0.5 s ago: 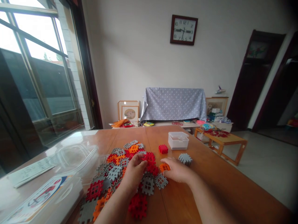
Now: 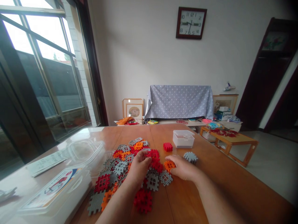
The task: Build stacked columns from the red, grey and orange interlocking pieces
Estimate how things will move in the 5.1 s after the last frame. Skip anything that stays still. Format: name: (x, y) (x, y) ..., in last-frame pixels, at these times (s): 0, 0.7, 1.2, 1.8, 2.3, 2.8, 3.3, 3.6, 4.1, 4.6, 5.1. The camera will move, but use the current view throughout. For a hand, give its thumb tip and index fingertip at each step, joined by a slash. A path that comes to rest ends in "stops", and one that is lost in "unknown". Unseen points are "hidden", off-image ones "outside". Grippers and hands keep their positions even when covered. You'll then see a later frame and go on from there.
orange interlocking piece: (169, 165) (174, 174) stops
red interlocking piece: (154, 156) (153, 157) (155, 159) (169, 149) (167, 154) (163, 159) (164, 166) (168, 157) stops
left hand: (154, 157)/(150, 153) (157, 162)/(154, 157) (157, 162)/(153, 157) (154, 157)/(151, 155) (152, 156)/(151, 157) (152, 157)/(151, 157) (153, 157)/(151, 158) (152, 156)/(151, 158) (152, 156)/(151, 158) (153, 157)/(152, 158) (153, 163)/(155, 163)
right hand: (173, 171)/(165, 160) (167, 159)/(163, 153) (160, 167)/(156, 152) (172, 155)/(170, 145) (169, 159)/(167, 150) (164, 164)/(161, 151) (168, 170)/(164, 157) (169, 162)/(168, 153) (171, 160)/(168, 158) stops

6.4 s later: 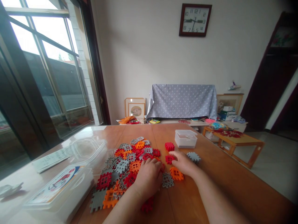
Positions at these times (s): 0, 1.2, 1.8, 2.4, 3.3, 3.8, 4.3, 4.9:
red interlocking piece: (161, 167) (161, 158) (161, 157) (170, 159) stops
grey interlocking piece: (167, 180) (167, 180) (167, 180) (167, 180) (167, 180) (170, 182) (168, 170) (161, 158)
left hand: (160, 173)/(163, 174) (156, 159)/(155, 153) (157, 158)/(154, 156) (154, 154)/(152, 156) (154, 156)/(153, 157) (172, 196)/(169, 187) (169, 174)/(167, 178) (157, 156)/(157, 158)
right hand: (174, 161)/(168, 154) (166, 164)/(161, 148) (165, 160)/(163, 148) (170, 162)/(171, 153) unknown

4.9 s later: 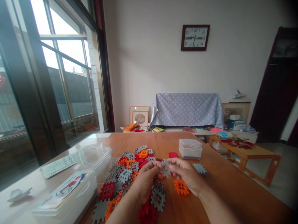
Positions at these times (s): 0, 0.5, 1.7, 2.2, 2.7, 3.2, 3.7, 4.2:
grey interlocking piece: (165, 168) (160, 165) (162, 171) (149, 179) (149, 179) (149, 179) hidden hidden
orange interlocking piece: hidden hidden hidden hidden hidden hidden (153, 164) (159, 167)
left hand: (162, 166)/(161, 168) (158, 167)/(154, 167) (154, 162)/(150, 162) (139, 165)/(138, 163) (140, 184)/(142, 175) (137, 171)/(139, 170) (155, 166)/(151, 164) (158, 164)/(156, 166)
right hand: (170, 165)/(166, 163) (180, 158)/(176, 157) (164, 178)/(161, 163) (154, 182)/(152, 168) (171, 163)/(169, 159) (166, 167)/(163, 165) (161, 173)/(161, 160) (166, 170)/(164, 157)

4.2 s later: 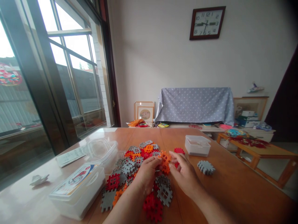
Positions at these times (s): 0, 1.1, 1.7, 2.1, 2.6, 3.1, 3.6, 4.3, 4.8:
orange interlocking piece: (165, 162) (179, 153) (186, 166) (186, 172) (187, 181) (186, 180) (186, 179) (183, 182) (184, 185)
right hand: (172, 165)/(170, 152) (180, 160)/(182, 149) (188, 172)/(187, 163) unknown

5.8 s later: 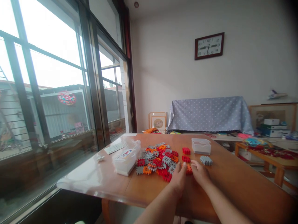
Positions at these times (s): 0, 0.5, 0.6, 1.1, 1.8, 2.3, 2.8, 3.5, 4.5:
orange interlocking piece: hidden hidden hidden hidden hidden (155, 151) (182, 153) (182, 158) (186, 161)
left hand: (188, 163)/(187, 161) (164, 180)/(158, 159) (161, 173)/(158, 160) (154, 150)/(155, 151) (155, 162)/(156, 161) (157, 148)/(156, 152) (180, 155)/(178, 155) (181, 154)/(178, 154) (177, 153)/(177, 154)
right hand: (193, 166)/(190, 161) (191, 165)/(190, 162) (191, 165)/(190, 163) (190, 165)/(190, 164) (191, 164)/(190, 164) (191, 164)/(190, 163) (191, 160)/(192, 152) (187, 160)/(187, 158) (192, 162)/(191, 159)

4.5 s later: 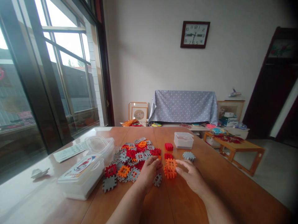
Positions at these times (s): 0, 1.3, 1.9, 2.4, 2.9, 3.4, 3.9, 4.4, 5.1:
orange interlocking piece: (170, 166) (171, 172) stops
orange interlocking piece: (124, 171) (124, 171) (137, 166) (148, 162) (178, 158) (171, 160) (172, 161) (171, 160) (169, 159)
left hand: (161, 159)/(160, 158) (160, 163)/(159, 162) (122, 181)/(126, 172) (146, 173)/(149, 152) (175, 169)/(172, 156) (170, 158)/(169, 162) (169, 160)/(167, 159) (169, 161)/(165, 161) (168, 162)/(162, 162)
right hand: (177, 167)/(176, 161) (180, 167)/(177, 165) (179, 167)/(177, 166) (177, 165)/(176, 163) (181, 160)/(178, 160) (179, 160)/(174, 165) (180, 161)/(178, 163) (177, 164)/(177, 156) (174, 167)/(176, 164)

